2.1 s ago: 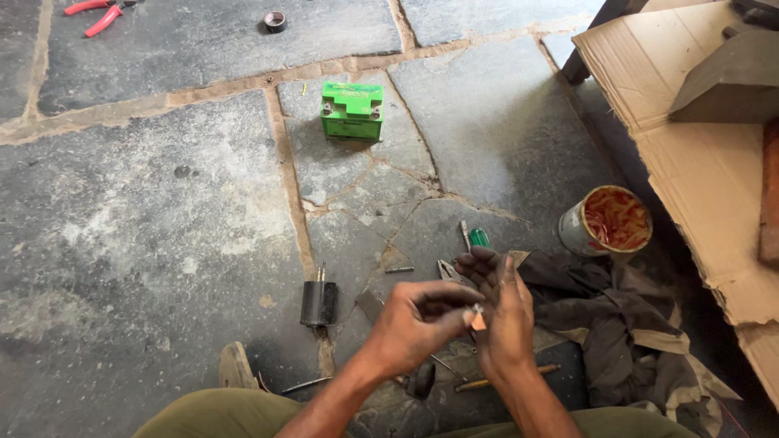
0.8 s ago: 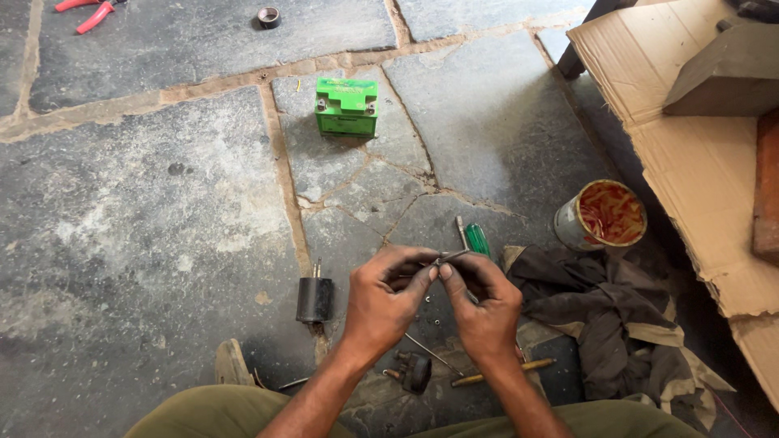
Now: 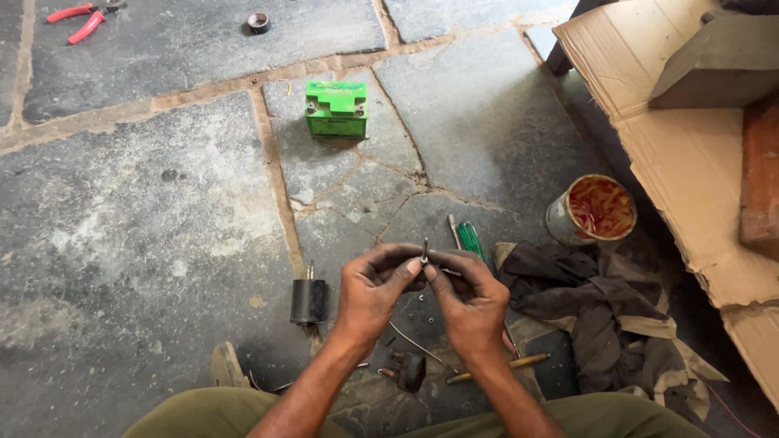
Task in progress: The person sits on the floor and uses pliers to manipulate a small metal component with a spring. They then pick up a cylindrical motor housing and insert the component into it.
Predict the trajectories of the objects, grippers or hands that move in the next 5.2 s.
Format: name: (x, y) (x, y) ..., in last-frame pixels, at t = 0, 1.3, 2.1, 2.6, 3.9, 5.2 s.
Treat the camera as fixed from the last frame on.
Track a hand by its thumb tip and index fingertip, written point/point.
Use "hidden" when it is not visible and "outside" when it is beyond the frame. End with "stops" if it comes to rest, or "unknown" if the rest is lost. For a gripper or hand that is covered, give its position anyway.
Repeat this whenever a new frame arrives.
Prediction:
small metal pin component with orange plate: (425, 255) (431, 266) (431, 265) (432, 265) (432, 267) (425, 276)

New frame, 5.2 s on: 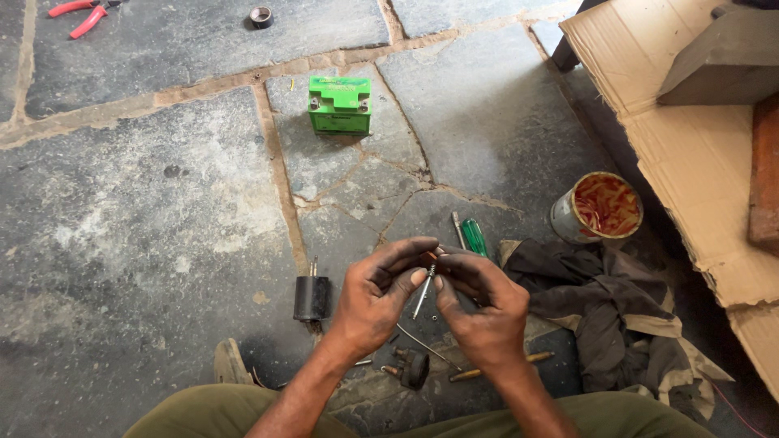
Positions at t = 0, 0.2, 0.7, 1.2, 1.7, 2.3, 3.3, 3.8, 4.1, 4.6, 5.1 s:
small metal pin component with orange plate: (430, 273) (430, 273) (434, 291) (436, 293) (435, 288) (432, 274) (436, 281) (435, 283) (435, 286) (432, 271) (404, 249)
left hand: (424, 275)/(430, 243) (425, 276)/(433, 245) (429, 293)/(443, 268) (429, 294)/(445, 270) (430, 286)/(440, 265) (427, 278)/(434, 258) (430, 283)/(440, 254) (430, 283)/(440, 255) (428, 284)/(440, 257) (427, 273)/(433, 252) (402, 252)/(405, 232)
right hand: (439, 281)/(444, 255) (439, 284)/(444, 259) (438, 301)/(450, 282) (441, 302)/(450, 282) (439, 291)/(445, 271) (438, 283)/(438, 272) (445, 287)/(444, 273) (443, 289)/(443, 275) (442, 292)/(449, 274) (439, 277)/(447, 256) (466, 267)/(463, 252)

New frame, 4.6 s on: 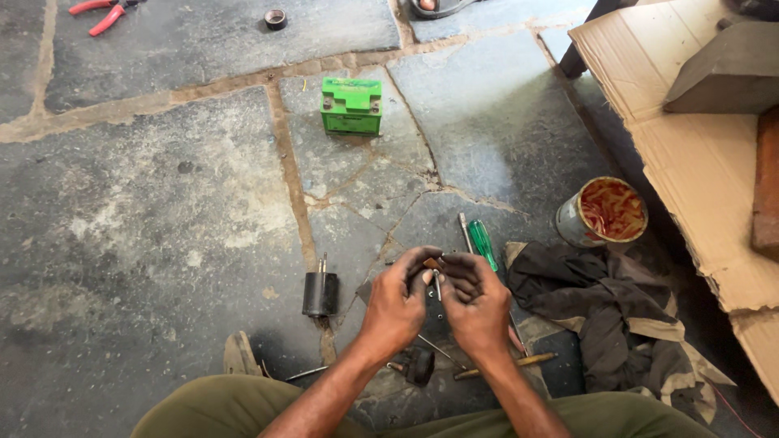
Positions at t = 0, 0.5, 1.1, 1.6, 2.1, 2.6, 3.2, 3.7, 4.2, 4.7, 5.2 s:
small metal pin component with orange plate: (435, 270) (407, 249) (408, 248) (410, 249) (421, 257) (427, 260) (429, 263) (428, 259) (436, 260) stops
left hand: (429, 272)/(436, 252) (405, 252)/(408, 232) (403, 253)/(408, 233) (405, 253)/(409, 234) (420, 262)/(424, 242) (428, 268)/(432, 249) (428, 267)/(433, 249) (423, 261)/(426, 243) (432, 266)/(434, 243) stops
right hand: (441, 277)/(449, 256) (467, 268)/(464, 254) (445, 308)/(433, 286) (459, 254)/(459, 243) (439, 272)/(438, 255) (443, 278)/(442, 263) (438, 277)/(448, 259) (470, 257)/(461, 244) (453, 263)/(453, 249) (448, 271)/(445, 262) (449, 274)/(451, 261)

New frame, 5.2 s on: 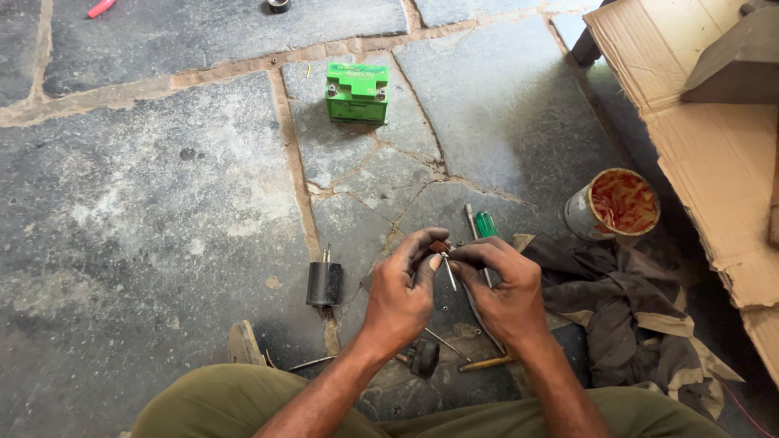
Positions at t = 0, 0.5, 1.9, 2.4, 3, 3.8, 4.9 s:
left hand: (438, 258)/(442, 234) (436, 259)/(445, 239) (434, 260)/(441, 229) (430, 257)/(446, 231) (442, 241)/(454, 235) (435, 243)/(444, 236) (439, 253)/(453, 253)

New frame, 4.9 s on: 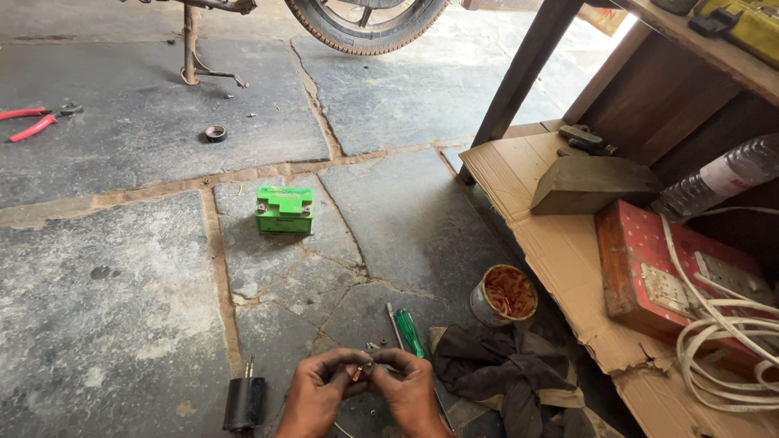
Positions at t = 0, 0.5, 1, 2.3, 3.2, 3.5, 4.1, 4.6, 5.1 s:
small metal pin component with orange plate: (360, 371) (356, 376) (359, 352) (326, 334) (341, 347) (336, 349) (338, 355) (340, 358) (330, 341)
steel pliers with one red grip: hidden (376, 352) hidden (395, 379) (389, 368) (374, 360) (379, 366) (383, 368) (381, 354)
left hand: (354, 363)/(367, 361) (355, 369)/(364, 362) (350, 350)/(352, 330) (317, 330)/(326, 322) (330, 340)/(333, 334) (332, 339)/(334, 334) (335, 346)/(335, 341) (338, 349)/(339, 345) (324, 339)/(329, 334)
right hand: (372, 366)/(367, 361) (367, 368)/(361, 364) (363, 369)/(363, 348) (402, 412)/(411, 380) (433, 395)/(403, 357) (424, 377)/(397, 347) (424, 383)/(402, 360) (431, 386)/(413, 364) (422, 391)/(402, 352)

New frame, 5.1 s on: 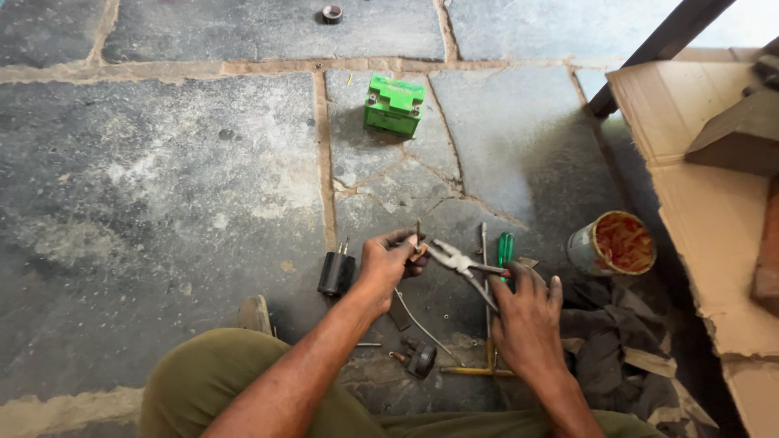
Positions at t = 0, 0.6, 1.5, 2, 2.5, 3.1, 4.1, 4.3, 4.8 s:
small metal pin component with orange plate: (419, 243) (451, 293) (468, 284) (469, 283) (437, 239) (432, 224) (445, 235) stops
steel pliers with one red grip: (467, 268) (490, 268) (519, 263) (517, 264) (494, 270) (453, 292) (461, 292) stops
left hand: (415, 240)/(419, 237) (459, 273)/(452, 257) (463, 281)/(475, 269) (469, 290)/(477, 260) (432, 245)/(445, 240) (422, 224)/(439, 224) (439, 246)/(450, 231) (438, 244)/(451, 227) (434, 233)/(442, 230)
right hand: (503, 313)/(491, 272) (458, 313)/(460, 293) (468, 304)/(477, 287) (467, 302)/(474, 289) (482, 295)/(465, 290) (465, 313)/(445, 328) (478, 317)/(458, 337) stops

